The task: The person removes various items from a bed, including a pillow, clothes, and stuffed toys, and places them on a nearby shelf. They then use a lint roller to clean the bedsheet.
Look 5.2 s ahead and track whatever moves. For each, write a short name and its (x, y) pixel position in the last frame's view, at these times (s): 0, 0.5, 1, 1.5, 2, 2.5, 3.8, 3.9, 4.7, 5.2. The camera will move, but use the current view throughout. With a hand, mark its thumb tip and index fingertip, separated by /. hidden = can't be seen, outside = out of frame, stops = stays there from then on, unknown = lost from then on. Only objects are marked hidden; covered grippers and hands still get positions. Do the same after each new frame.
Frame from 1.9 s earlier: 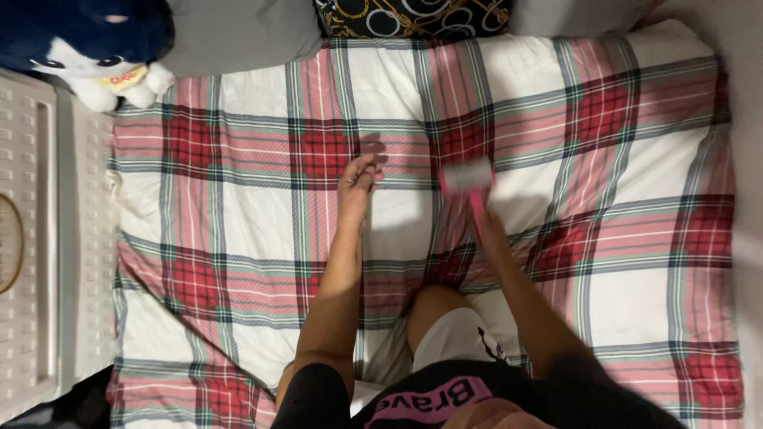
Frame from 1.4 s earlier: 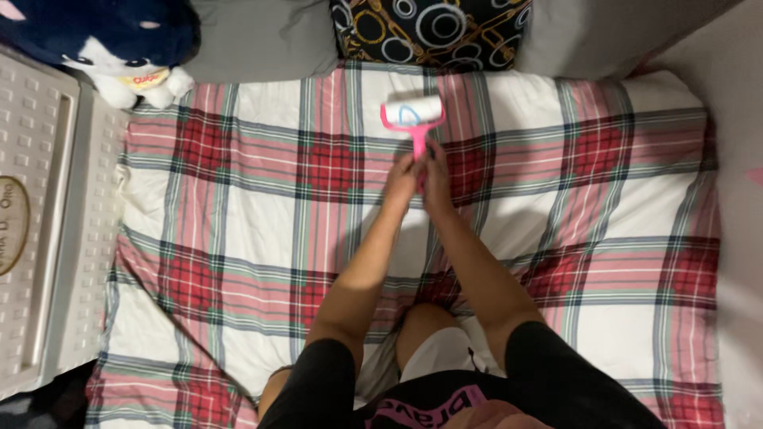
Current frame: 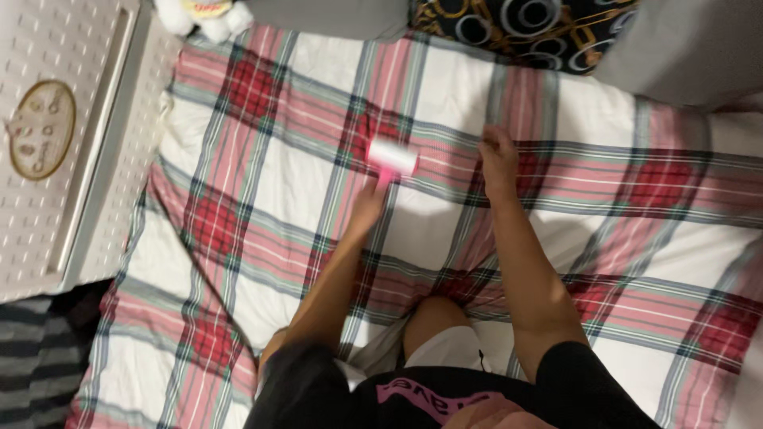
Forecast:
pink lint roller: (390, 163) (402, 60) (352, 190) (321, 192) (347, 181) (322, 227) (261, 311) (249, 337) (111, 354) outside
light blue hair tie: (401, 111) (400, 52) (351, 183) (331, 179) (375, 171) (418, 162) (306, 231) (297, 240) (138, 308) outside
left hand: (383, 181)/(382, 180) (399, 73)/(401, 88) (349, 216)/(346, 211) (316, 215)/(319, 213) (343, 192)/(342, 188) (312, 246)/(310, 240) (254, 332)/(256, 322) (241, 348)/(239, 344) (124, 381)/(132, 377) outside
right hand: (480, 144)/(484, 128) (467, 137)/(468, 122) (354, 180)/(360, 168) (341, 174)/(344, 177) (365, 155)/(374, 158) (426, 157)/(428, 144) (311, 226)/(311, 219) (303, 233)/(304, 225) (140, 300)/(136, 293) outside

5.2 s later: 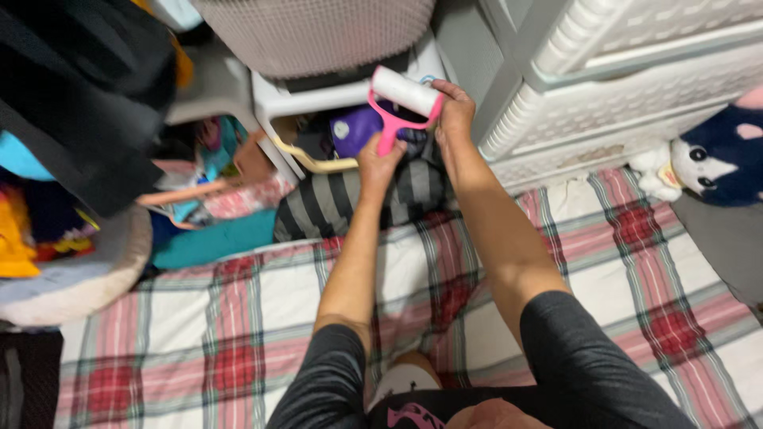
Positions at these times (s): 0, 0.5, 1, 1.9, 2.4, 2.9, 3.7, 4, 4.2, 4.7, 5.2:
pink lint roller: (401, 105) (392, 130) (515, 248) (518, 226) (392, 252) (489, 274) (505, 324) (497, 331) (595, 347) (488, 383) (614, 400)
light blue hair tie: (428, 81) (418, 65) hidden hidden hidden hidden hidden hidden hidden hidden hidden
left hand: (403, 144)/(396, 143) (394, 168)/(386, 167) (503, 257)/(497, 257) (512, 232)/(498, 232) (378, 259)/(370, 252) (482, 282)/(477, 278) (494, 327)/(487, 325) (474, 335)/(464, 338) (577, 351)/(569, 355) (467, 390)/(476, 380) (562, 398)/(568, 383)
right hand: (436, 96)/(437, 84) (419, 77)/(429, 44) (570, 216)/(550, 205) (499, 305)/(522, 278) (503, 304)/(525, 275) (550, 337)/(578, 320) (539, 396)/(556, 408) (552, 396)/(554, 395) (560, 405)/(560, 404) (464, 407)/(457, 404) (595, 400)/(592, 397)

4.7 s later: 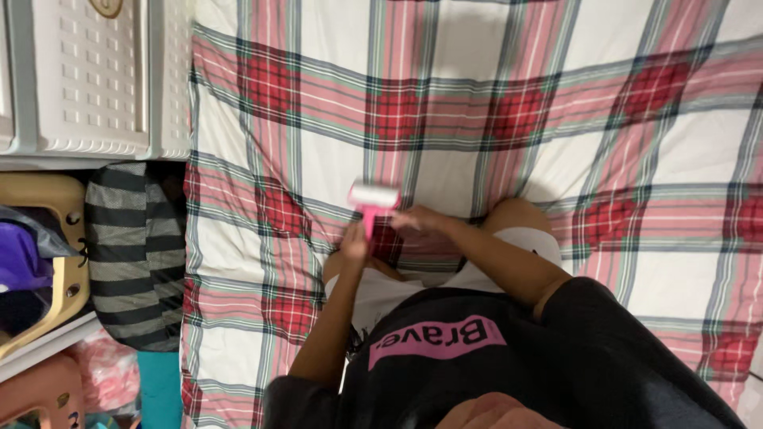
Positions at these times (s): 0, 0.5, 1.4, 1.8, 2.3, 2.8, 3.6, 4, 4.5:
pink lint roller: (373, 203) (447, 72) (484, 114) (522, 67) (518, 180) (589, 29) (623, 39) (596, 213) (658, 74)
left hand: (369, 228)/(366, 213) (404, 143)/(394, 127) (413, 132)/(412, 117) (449, 118)/(449, 103) (482, 116)/(485, 101) (502, 93)/(505, 80) (547, 91)/(550, 83) (548, 114)/(551, 106) (585, 115)/(587, 109)
right hand: (390, 232)/(391, 232) (439, 94)/(438, 94) (482, 134)/(489, 123) (524, 90)/(516, 94) (529, 183)/(517, 197) (586, 49)/(576, 58) (620, 60)/(616, 64) (603, 224)/(608, 215) (663, 83)/(649, 91)

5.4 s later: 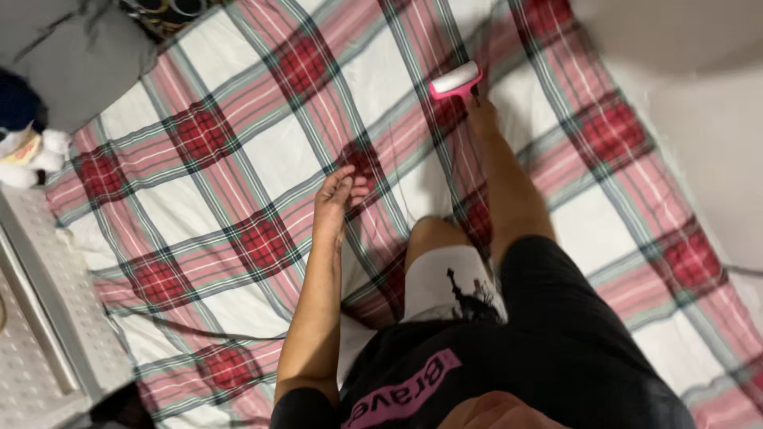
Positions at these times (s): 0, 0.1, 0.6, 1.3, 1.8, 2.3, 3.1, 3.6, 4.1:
pink lint roller: (458, 85) (476, 120) (490, 85) (525, 173) outside (427, 104) (392, 88) outside outside
left hand: (349, 178)/(353, 168) (354, 174)/(359, 165) (394, 152)/(400, 145) (319, 163)/(324, 153) (264, 137)/(271, 127) (300, 71)/(306, 63) (283, 62)/(288, 54) (264, 73)/(268, 65) (270, 74)/(274, 65)
right hand: (470, 86)/(472, 92) (491, 131)/(493, 131) (504, 106)/(507, 110) (533, 187)/(535, 192) outside/(375, 5) (434, 108)/(432, 105) (398, 96)/(399, 91) (329, 1)/(333, 9) (330, 19)/(334, 24)

